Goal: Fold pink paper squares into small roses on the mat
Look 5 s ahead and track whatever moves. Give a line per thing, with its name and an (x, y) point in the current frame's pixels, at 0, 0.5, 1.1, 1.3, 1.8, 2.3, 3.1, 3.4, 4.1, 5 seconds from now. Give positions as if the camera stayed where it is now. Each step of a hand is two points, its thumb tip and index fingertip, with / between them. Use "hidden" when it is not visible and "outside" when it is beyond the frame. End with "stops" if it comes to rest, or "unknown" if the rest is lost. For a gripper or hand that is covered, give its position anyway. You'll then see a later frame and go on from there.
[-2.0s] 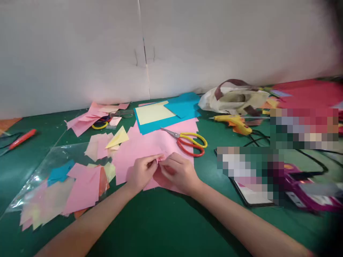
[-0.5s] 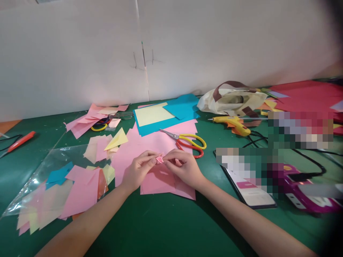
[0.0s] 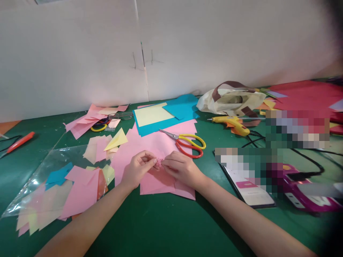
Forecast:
left hand: (158, 158)/(158, 159) (159, 162)/(164, 155) (159, 161)/(166, 154) (159, 162)/(166, 155) (160, 163)/(168, 158) (161, 165)/(169, 163) (159, 161)/(166, 157) (159, 161)/(166, 157) (159, 161)/(166, 157) (158, 159)/(159, 154)
right hand: (164, 165)/(161, 167) (166, 161)/(162, 162) (165, 165)/(160, 167) (165, 166)/(160, 168) (165, 167)/(160, 170) (166, 169)/(161, 172) (165, 164)/(161, 163) (164, 164)/(161, 163) (164, 165)/(160, 168) (163, 164)/(159, 157)

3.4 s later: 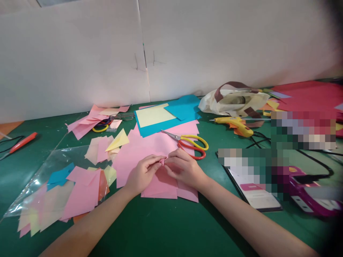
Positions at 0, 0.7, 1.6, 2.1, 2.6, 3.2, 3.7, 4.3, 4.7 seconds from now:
small pink paper rose: (162, 161) (163, 162) (162, 159) (162, 160) (162, 159) (171, 148) (170, 151) stops
left hand: (161, 162)/(168, 158) (161, 162)/(168, 158) (160, 159)/(161, 155) (157, 159)/(159, 156) (158, 157)/(160, 158) (155, 156)/(160, 155) (157, 160)/(159, 156) (152, 157)/(151, 157) (153, 158)/(152, 157)
right hand: (167, 165)/(164, 164) (167, 166)/(162, 169) (166, 165)/(161, 158) (167, 166)/(159, 157) (164, 165)/(162, 156) (171, 152)/(170, 146) (170, 153)/(168, 145) (159, 182)/(152, 165) (159, 180)/(149, 172)

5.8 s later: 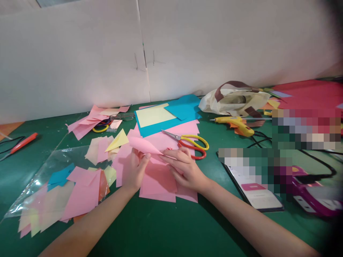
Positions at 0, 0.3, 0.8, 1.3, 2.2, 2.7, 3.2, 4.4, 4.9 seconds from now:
pink paper square: (150, 148) (148, 154) (155, 167) (160, 165) (160, 161) (164, 158) (168, 158) stops
stack of pink paper squares: (159, 184) (159, 189) (157, 199) (163, 196) stops
left hand: (149, 151)/(147, 145) (154, 155)/(151, 147) (159, 161)/(156, 158) (160, 161)/(164, 160) (153, 155)/(151, 158) (155, 157)/(155, 155) (157, 157)/(155, 155) (156, 159)/(155, 155) (155, 157)/(151, 155)
right hand: (172, 166)/(157, 158) (169, 172)/(160, 173) (163, 169)/(165, 165) (166, 162)/(170, 164) (171, 157)/(165, 155) (177, 153)/(173, 143) (178, 152)/(175, 142) (180, 149)/(178, 140) (181, 149)/(178, 140)

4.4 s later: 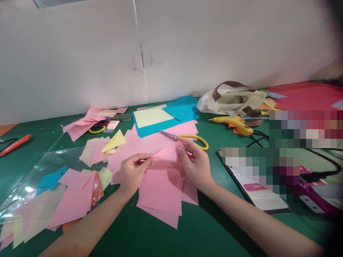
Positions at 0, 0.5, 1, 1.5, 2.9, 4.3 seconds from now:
pink paper square: (167, 155) (166, 155) (166, 157) (168, 158) (174, 159) (164, 151)
left hand: (154, 159)/(152, 155) (152, 157)/(149, 155) (155, 158)/(160, 156) (157, 163)/(159, 166) (157, 164)/(152, 177) (153, 155)/(147, 167)
right hand: (179, 148)/(176, 139) (179, 148)/(177, 139) (178, 151)/(175, 140) (178, 154)/(174, 144) (161, 168)/(162, 173) (183, 145)/(188, 161)

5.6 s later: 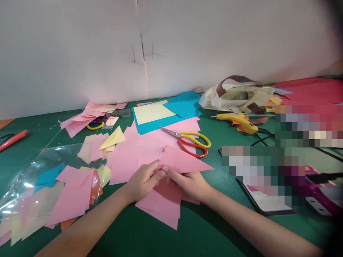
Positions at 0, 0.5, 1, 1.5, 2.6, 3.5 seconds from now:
pink paper square: (181, 161) (180, 160) (173, 155) (167, 153) (150, 146) (146, 147)
scissors with yellow and red handles: (186, 140) (186, 140) (186, 140) (186, 140) (185, 138) (206, 194)
left hand: (165, 169)/(161, 179) (164, 168)/(161, 177) (162, 166)/(155, 175) (158, 162)/(148, 175) (154, 147)/(153, 153) (166, 160)/(128, 134)
right hand: (165, 167)/(165, 176) (170, 157)/(176, 166) (169, 154)/(183, 170) (188, 141)/(199, 163) (190, 144)/(189, 140) (188, 206)/(201, 202)

